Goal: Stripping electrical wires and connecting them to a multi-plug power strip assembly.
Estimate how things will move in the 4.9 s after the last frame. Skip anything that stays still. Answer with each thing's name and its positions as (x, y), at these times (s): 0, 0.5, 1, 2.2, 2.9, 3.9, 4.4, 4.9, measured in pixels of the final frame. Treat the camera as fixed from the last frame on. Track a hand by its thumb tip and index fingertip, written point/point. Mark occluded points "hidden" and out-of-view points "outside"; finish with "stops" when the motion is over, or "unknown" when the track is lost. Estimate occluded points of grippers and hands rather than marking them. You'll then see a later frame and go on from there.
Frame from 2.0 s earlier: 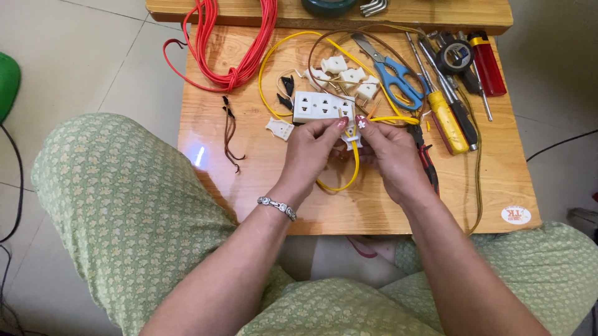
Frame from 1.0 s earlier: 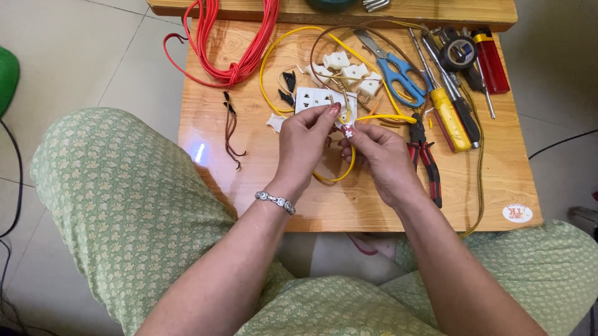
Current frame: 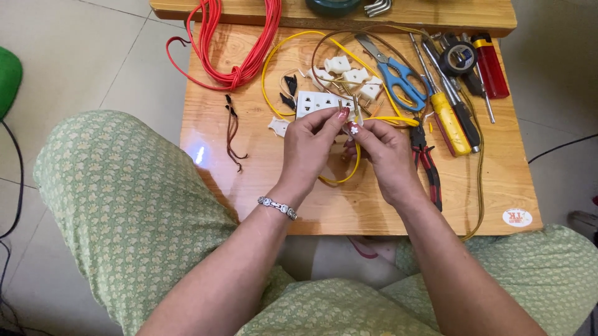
white two-pin plug body on yellow cord: (351, 119) (354, 117) (350, 121) (350, 116) (341, 129) (342, 132) stops
left hand: (345, 115)/(343, 109) (334, 105)/(342, 106) (347, 110)/(345, 109) (349, 111)/(344, 100) (352, 119)/(345, 112) (353, 123)/(348, 120) stops
right hand: (353, 126)/(349, 131) (356, 123)/(351, 128) (353, 127)/(350, 133) (353, 123)/(349, 130) (347, 135)/(345, 143) (344, 143)/(344, 149) (345, 142)/(345, 150) (349, 141)/(349, 148)

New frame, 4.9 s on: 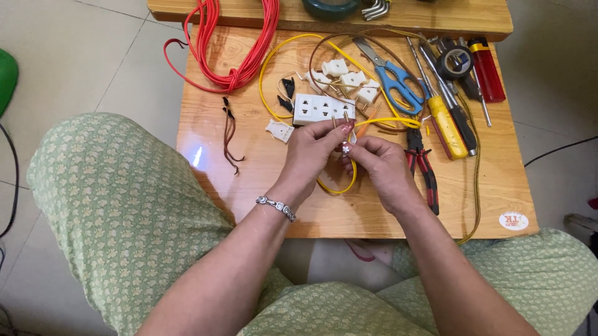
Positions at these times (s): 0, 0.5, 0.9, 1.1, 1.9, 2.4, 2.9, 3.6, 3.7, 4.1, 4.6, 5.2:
white two-pin plug body on yellow cord: (344, 136) (357, 127) (362, 126) (358, 128) (352, 135) (352, 136) (349, 133) (338, 128) (337, 126) (333, 123) (334, 124) (344, 128)
white plastic plug cover: (279, 130) (282, 128) (283, 127) (282, 128) (348, 130) (358, 136) (350, 146) (328, 176) (328, 176) (328, 176) (330, 171) (358, 141)
left hand: (353, 128)/(350, 124) (290, 116)/(276, 102) (291, 120)/(268, 119) (295, 132)/(271, 123) (343, 142)/(349, 128) (358, 138)/(357, 123) (351, 135)/(342, 113) (333, 124)/(328, 115) (331, 122)/(326, 115) (326, 120)/(321, 112) (327, 120)/(322, 114) (337, 122)/(338, 111)
right hand: (347, 144)/(346, 151) (354, 136)/(352, 143) (358, 135)/(354, 138) (356, 137)/(352, 140) (351, 147)/(349, 152) (353, 150)/(346, 146) (352, 153)/(345, 145) (348, 154)/(352, 136) (341, 165)/(352, 134) (332, 183)/(343, 158) (330, 178)/(331, 163) (364, 140)/(364, 131)

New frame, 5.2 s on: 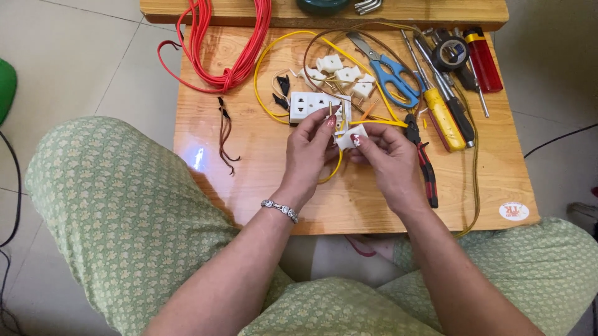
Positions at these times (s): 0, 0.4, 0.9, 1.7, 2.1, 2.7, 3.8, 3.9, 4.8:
white two-pin plug body on yellow cord: (338, 126) (339, 128) (341, 131) (340, 133) (340, 134) (338, 135) (342, 137) (342, 137) (350, 134)
white plastic plug cover: (352, 138) (359, 137) (362, 142) (361, 145) (361, 144) (359, 146) stops
left hand: (331, 120)/(332, 108) (341, 127)/(333, 111) (347, 128)/(339, 114) (348, 129)/(341, 116) (350, 128)/(343, 114) (350, 128)/(344, 116) (342, 130)/(344, 118) (342, 130)/(345, 114) (357, 136)/(355, 124)
right hand: (358, 138)/(358, 128) (367, 133)/(374, 121) (369, 139)/(375, 134) stops

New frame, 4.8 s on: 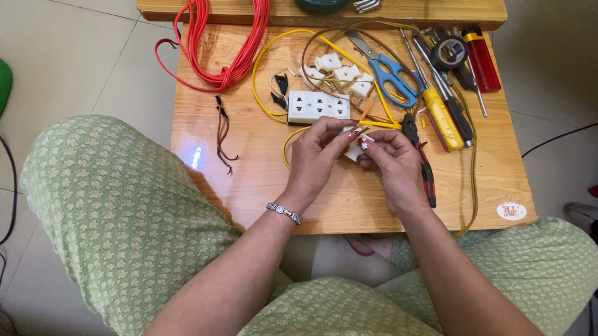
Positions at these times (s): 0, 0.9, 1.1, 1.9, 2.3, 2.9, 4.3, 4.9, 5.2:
white two-pin plug body on yellow cord: (349, 134) (350, 136) (350, 136) (350, 136) (348, 134) (346, 135) (344, 134) (342, 136) (336, 129)
left hand: (355, 136)/(353, 125) (358, 141)/(355, 125) (360, 147)/(351, 124) (361, 143)/(356, 125) (359, 140)/(355, 122) (357, 139)/(357, 126) (351, 135)/(351, 121) (347, 132)/(350, 124) (338, 121)/(340, 111)

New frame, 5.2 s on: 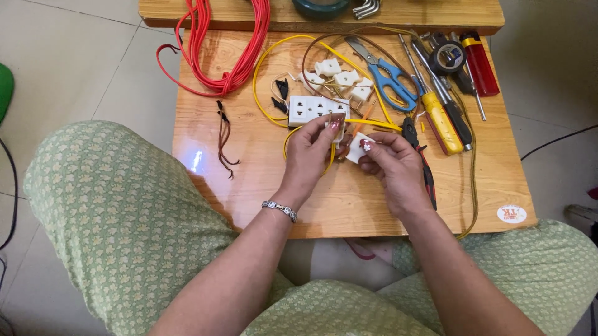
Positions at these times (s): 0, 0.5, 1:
white plastic plug cover: (360, 148) (348, 143) (345, 143)
left hand: (337, 123)/(339, 113) (339, 124)/(341, 116) (337, 119)/(351, 121)
right hand: (366, 146)/(371, 137) (355, 138)/(356, 125) (353, 138)/(361, 129)

